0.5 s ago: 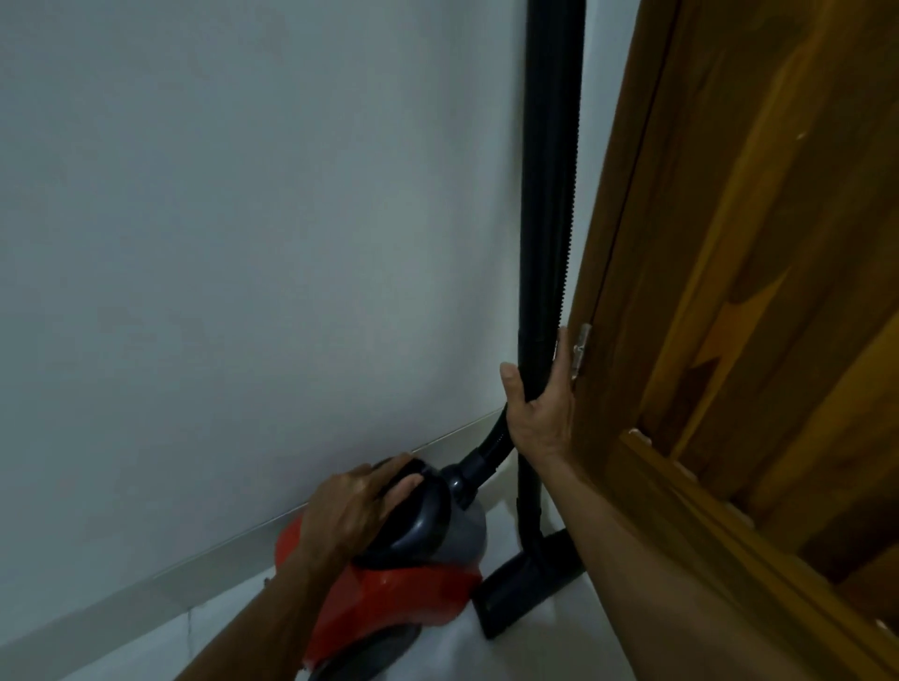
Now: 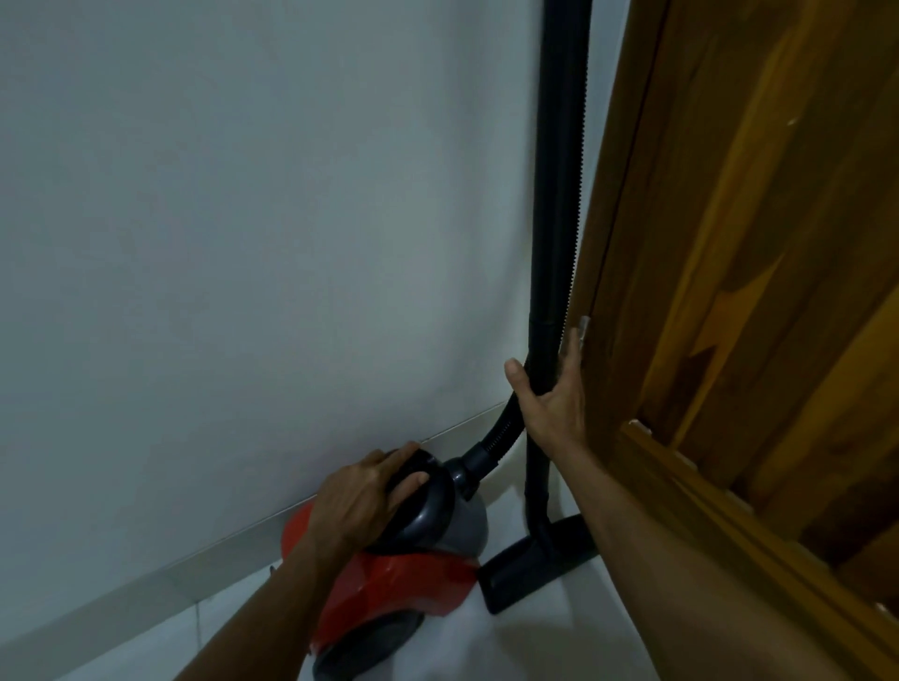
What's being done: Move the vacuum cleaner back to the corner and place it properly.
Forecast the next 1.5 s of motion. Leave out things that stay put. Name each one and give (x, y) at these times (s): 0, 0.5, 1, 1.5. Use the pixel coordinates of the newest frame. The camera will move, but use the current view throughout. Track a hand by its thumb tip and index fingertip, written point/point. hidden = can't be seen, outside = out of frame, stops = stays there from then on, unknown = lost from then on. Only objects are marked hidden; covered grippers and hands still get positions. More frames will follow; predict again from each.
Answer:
black vacuum wand with floor nozzle: (546, 317) (554, 323) (556, 320) (535, 283)
left hand: (423, 476)/(417, 438) (423, 470)/(406, 419) (422, 460)/(406, 424) (420, 450)/(399, 463)
right hand: (503, 360)/(573, 324) (508, 376)/(585, 328) (517, 355)/(586, 322) (503, 311)/(560, 292)

